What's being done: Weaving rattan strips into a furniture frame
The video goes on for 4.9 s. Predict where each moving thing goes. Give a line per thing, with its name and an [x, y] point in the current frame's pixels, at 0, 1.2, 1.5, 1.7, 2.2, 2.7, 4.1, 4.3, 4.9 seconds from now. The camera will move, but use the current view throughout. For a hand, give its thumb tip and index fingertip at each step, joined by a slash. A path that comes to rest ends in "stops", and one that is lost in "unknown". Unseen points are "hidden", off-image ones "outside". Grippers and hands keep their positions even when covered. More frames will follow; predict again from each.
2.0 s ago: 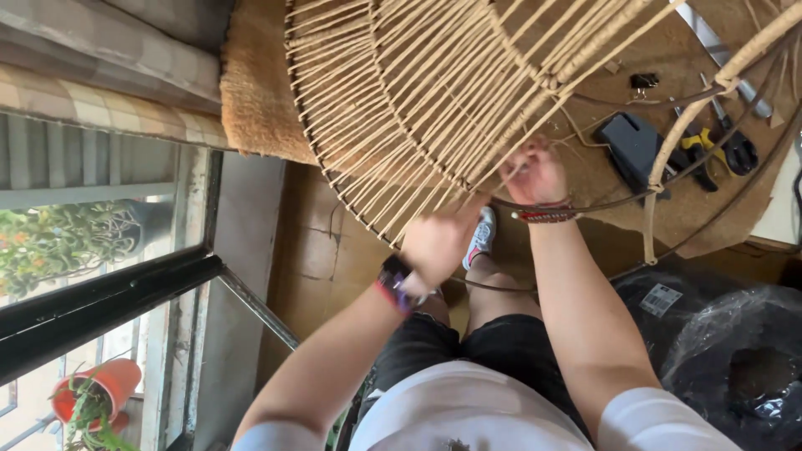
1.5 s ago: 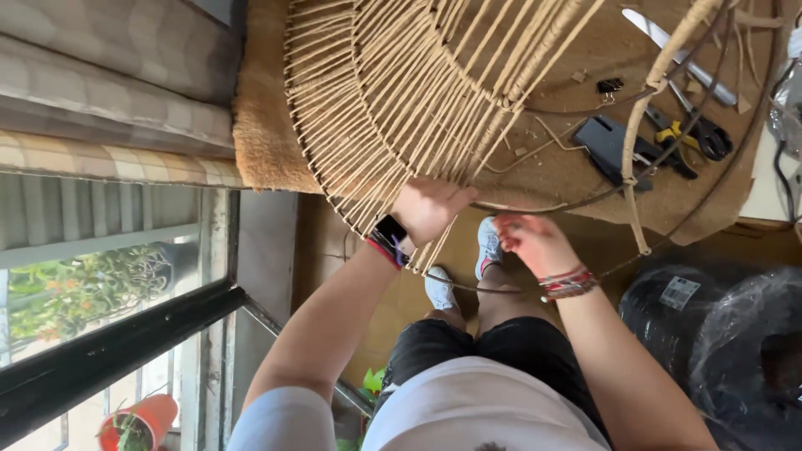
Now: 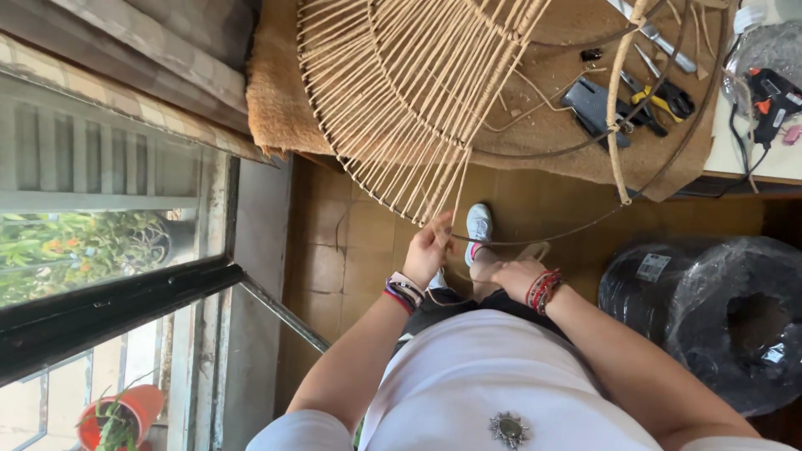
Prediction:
tan rattan weaving strip: [482, 251] [571, 147] [565, 149] [578, 60] [541, 176] [507, 213] [514, 247] [510, 273] [500, 233]
left hand: [447, 234]/[450, 212] [529, 68]/[533, 56] [537, 38]/[541, 39] [544, 63]/[537, 68] [467, 199]/[457, 195] [470, 172]/[476, 189] [447, 227]/[457, 227] [435, 250]/[439, 251] [436, 246]/[441, 244]
right hand: [497, 280]/[488, 283] [546, 12]/[543, 29] [547, 28]/[542, 14] [563, 89]/[564, 74] [588, 80]/[553, 80] [523, 230]/[541, 252] [523, 230]/[512, 227] [558, 220]/[548, 220] [493, 257]/[483, 281]

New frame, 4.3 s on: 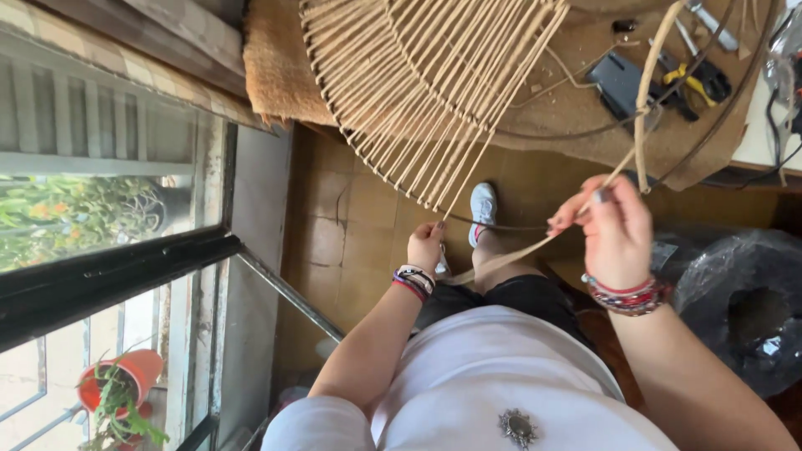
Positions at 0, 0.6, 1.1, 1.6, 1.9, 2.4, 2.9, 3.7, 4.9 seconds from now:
tan rattan weaving strip: [526, 252] [516, 208] [465, 203] [514, 226] [461, 291] [490, 165] [523, 95] [474, 210] [466, 233]
left hand: [443, 223]/[447, 225] [444, 219]/[450, 217] [459, 194]/[461, 192] [446, 225]/[454, 224] [457, 221]/[453, 223] [489, 220]/[489, 224] [520, 106]/[520, 122] [465, 247]/[470, 251] [465, 209]/[465, 215]
right hand: [594, 195]/[581, 194] [509, 233]/[497, 259] [454, 195]/[458, 201] [470, 270]/[458, 270] [493, 206]/[486, 207] [530, 115]/[526, 126] [535, 101]/[530, 102] [548, 133]/[543, 140] [467, 211]/[469, 217]

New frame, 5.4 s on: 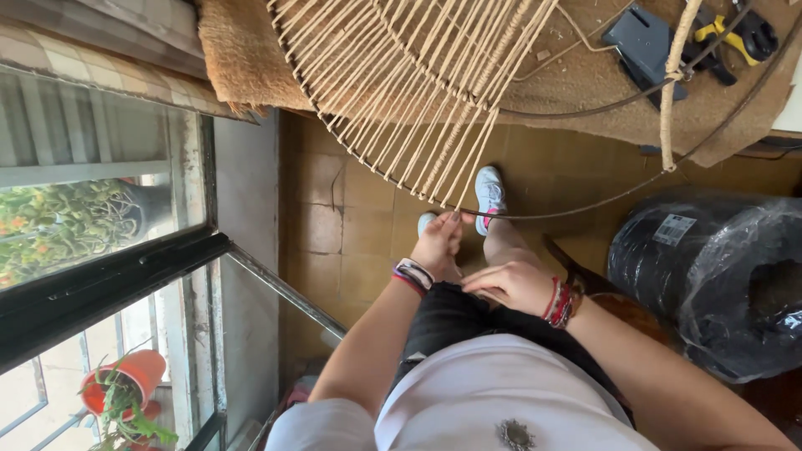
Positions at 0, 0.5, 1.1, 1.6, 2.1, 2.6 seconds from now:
tan rattan weaving strip: [456, 232] [467, 184] [504, 162] [495, 122] [479, 117] [479, 111]
left hand: [457, 214]/[469, 215] [464, 208]/[462, 209] [494, 178]/[497, 174] [548, 143]/[539, 141] [534, 141]/[528, 143] [533, 141]/[526, 144]
right hand: [479, 281]/[462, 281] [462, 195]/[463, 191] [473, 205]/[474, 205] [642, 133]/[641, 113] [636, 21]/[630, 9] outside

